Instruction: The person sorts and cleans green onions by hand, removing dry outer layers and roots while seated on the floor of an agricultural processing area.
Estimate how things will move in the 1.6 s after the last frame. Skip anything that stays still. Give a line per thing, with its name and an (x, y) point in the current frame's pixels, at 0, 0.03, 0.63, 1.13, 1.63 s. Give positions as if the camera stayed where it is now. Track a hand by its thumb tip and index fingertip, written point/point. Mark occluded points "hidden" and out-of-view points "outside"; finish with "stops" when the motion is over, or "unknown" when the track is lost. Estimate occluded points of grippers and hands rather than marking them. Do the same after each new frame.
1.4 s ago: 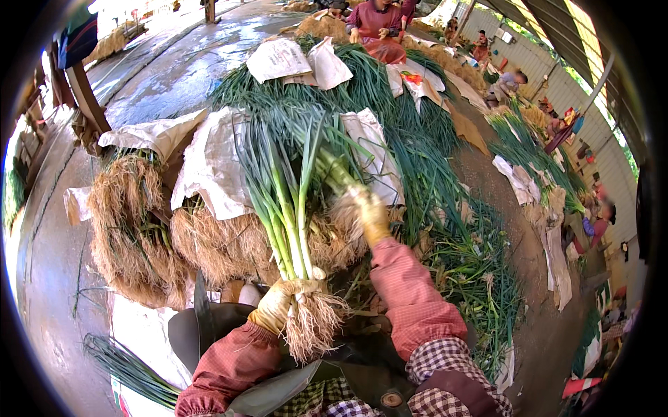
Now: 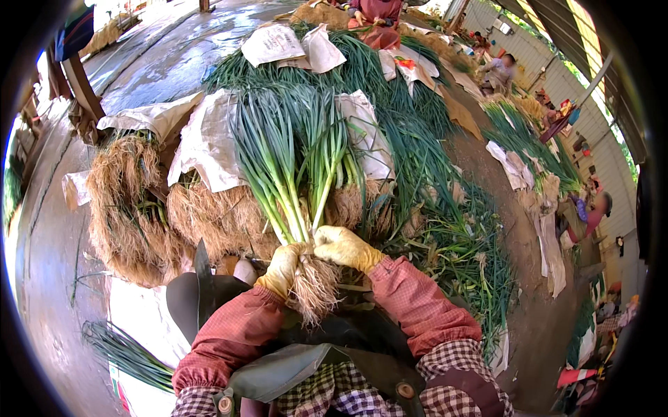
single green onion: (327, 188) (323, 189) (328, 199) (326, 197) (318, 200)
left hand: (307, 246)/(309, 250) (305, 246)/(307, 250) (305, 251)/(309, 250) (316, 242)/(322, 237) (304, 243)/(310, 240)
right hand: (314, 252)/(317, 248) (313, 258)/(317, 254) (314, 241)/(318, 239) (328, 261)/(328, 255) (329, 226)/(331, 234)

